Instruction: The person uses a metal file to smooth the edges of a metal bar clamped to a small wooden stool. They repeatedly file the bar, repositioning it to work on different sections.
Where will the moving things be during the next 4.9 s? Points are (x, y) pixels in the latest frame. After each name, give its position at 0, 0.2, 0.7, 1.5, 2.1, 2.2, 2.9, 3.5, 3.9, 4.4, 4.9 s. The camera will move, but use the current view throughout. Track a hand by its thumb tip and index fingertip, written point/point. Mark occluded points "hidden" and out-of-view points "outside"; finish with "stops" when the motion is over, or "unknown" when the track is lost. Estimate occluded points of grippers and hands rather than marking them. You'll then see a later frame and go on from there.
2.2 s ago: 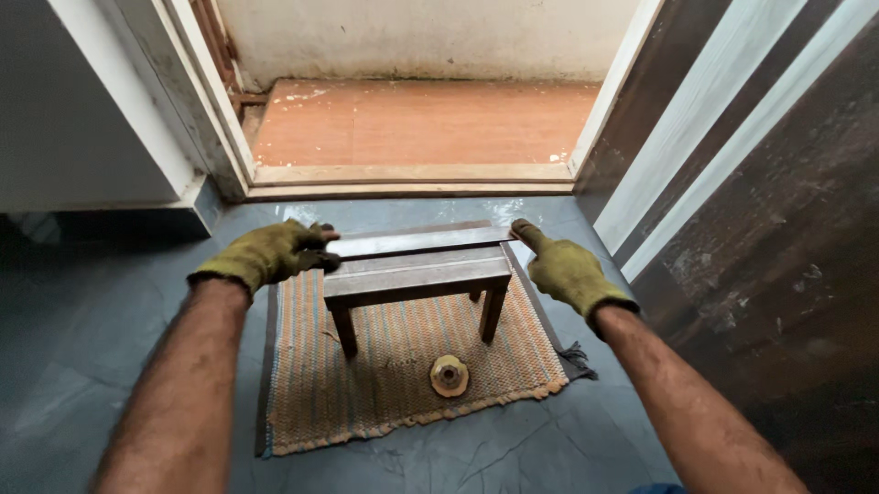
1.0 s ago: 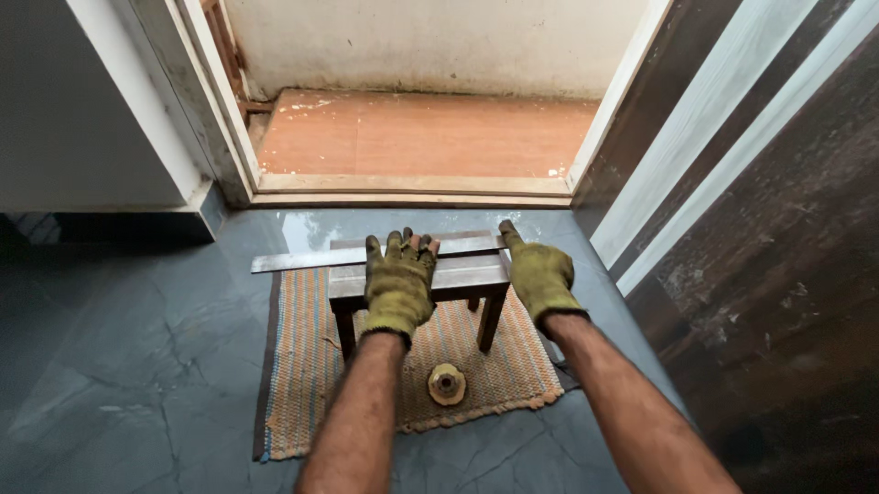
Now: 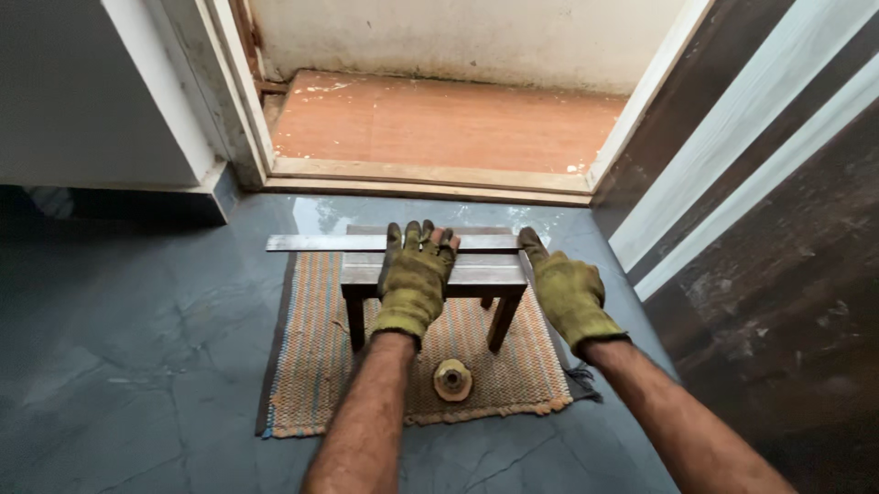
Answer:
small brown abrasive piece: hidden hidden hidden (536, 226) (528, 228) (527, 228) (518, 231) (508, 241) (477, 247) (504, 238) (490, 243)
left hand: (428, 266)/(457, 233) (428, 267)/(459, 234) (437, 270)/(456, 231) (438, 273)/(455, 233) (434, 271)/(457, 233) (431, 272)/(456, 234) (432, 266)/(458, 233) (436, 274)/(458, 234) (436, 271)/(458, 236) (435, 268)/(458, 233) (450, 252)/(446, 241)
right hand: (551, 266)/(529, 230) (538, 248)/(529, 220) (537, 259)/(538, 232) (544, 244)/(543, 212) (524, 256)/(526, 233) (533, 259)/(527, 237) (530, 243)/(518, 236) (513, 258)/(507, 239) (505, 255)/(494, 233) (504, 257)/(502, 236) (501, 248)/(499, 242)

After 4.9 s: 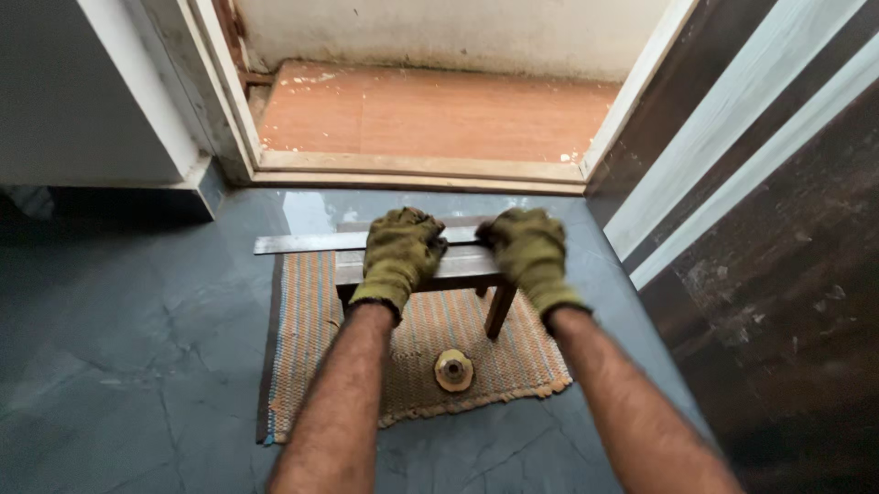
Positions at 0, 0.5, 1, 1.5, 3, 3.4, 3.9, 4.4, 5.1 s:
small brown abrasive piece: (482, 235) (492, 225) (479, 237) (482, 238) (368, 155) (408, 176) (552, 204) (486, 187) (495, 232)
left hand: (441, 246)/(437, 235) (438, 245)/(435, 232) (441, 244)/(436, 230) (442, 248)/(435, 235) (372, 242)/(359, 220) (375, 230)/(358, 231) (374, 233)/(355, 233) (374, 233)/(354, 231) (427, 246)/(412, 224)
right hand: (493, 240)/(491, 234) (478, 237)/(477, 228) (479, 234)/(478, 224) (480, 243)/(481, 234) (380, 166)/(385, 118) (414, 186)/(423, 150) (563, 200)/(577, 172) (507, 179)/(522, 152) (506, 239)/(502, 231)

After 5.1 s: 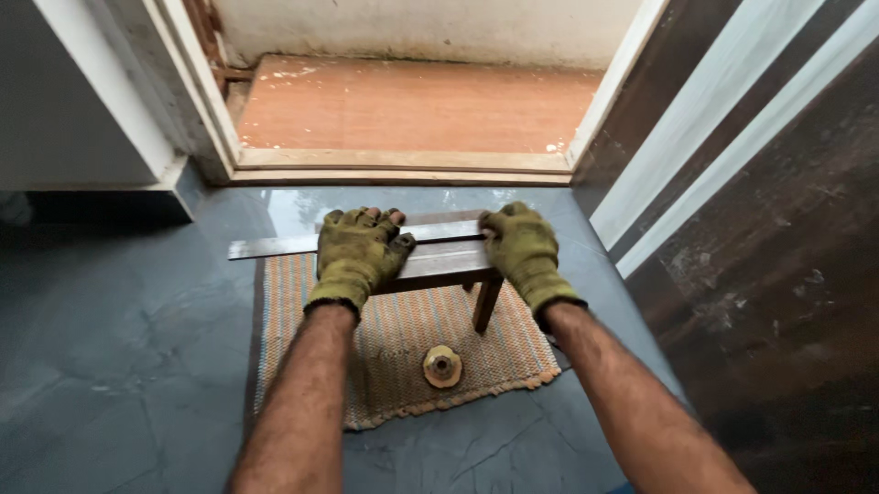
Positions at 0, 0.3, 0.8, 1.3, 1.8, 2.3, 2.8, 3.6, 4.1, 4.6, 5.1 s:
flat metal bar: (374, 239) (375, 234) (374, 234) (375, 239) (376, 238) (380, 242) (369, 241) (393, 237) (404, 232) stops
small brown abrasive piece: (485, 225) (508, 223) hidden hidden hidden hidden (486, 228) (512, 218) (481, 221) (477, 212) hidden
left hand: (416, 240)/(401, 218) (416, 234)/(404, 219) (417, 233)/(391, 222) (421, 239)/(387, 229) (423, 239)/(390, 226) (425, 240)/(390, 226) (419, 241)/(388, 231) (437, 241)/(408, 229) (398, 242)/(355, 220) (387, 226)/(341, 208) (374, 220)/(339, 215)
right hand: (496, 232)/(492, 224) (495, 233)/(493, 228) (491, 226)/(486, 218) (498, 230)/(494, 218) (475, 223)/(473, 218) (479, 237)/(476, 224) (515, 246)/(507, 236) (524, 233)/(516, 219) (473, 240)/(478, 237) (470, 224)/(481, 236) (469, 222)/(460, 217)

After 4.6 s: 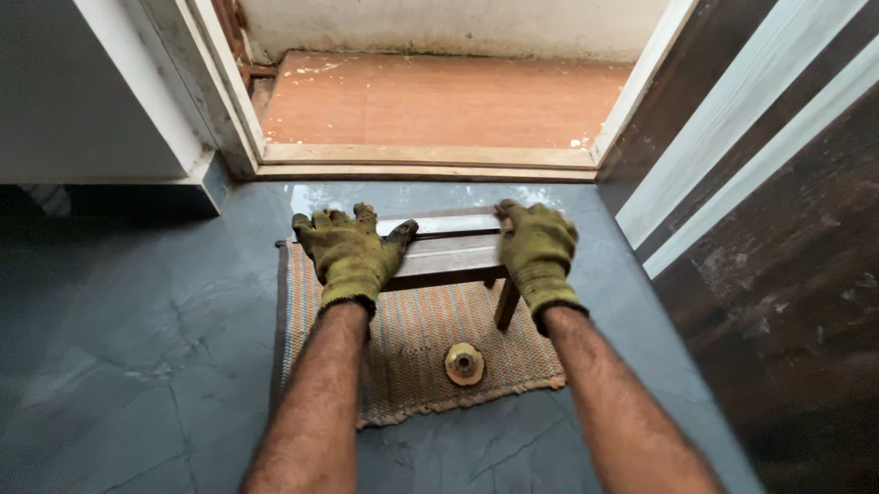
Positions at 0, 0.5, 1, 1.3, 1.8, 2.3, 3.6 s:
flat metal bar: (433, 225) (432, 231) (429, 231) (430, 228) (449, 231) (448, 234) (461, 249)
left hand: (410, 225)/(363, 206) (396, 219)/(361, 214) (383, 217)/(360, 219) (386, 217)/(363, 218) (363, 216)/(319, 192) (343, 215)/(324, 201) (476, 309)/(484, 308)
right hand: (493, 223)/(503, 236) (492, 221)/(483, 216) (523, 216)/(509, 203) (441, 239)/(446, 235) (465, 230)/(472, 239) (527, 228)/(524, 221) (453, 226)/(445, 212)

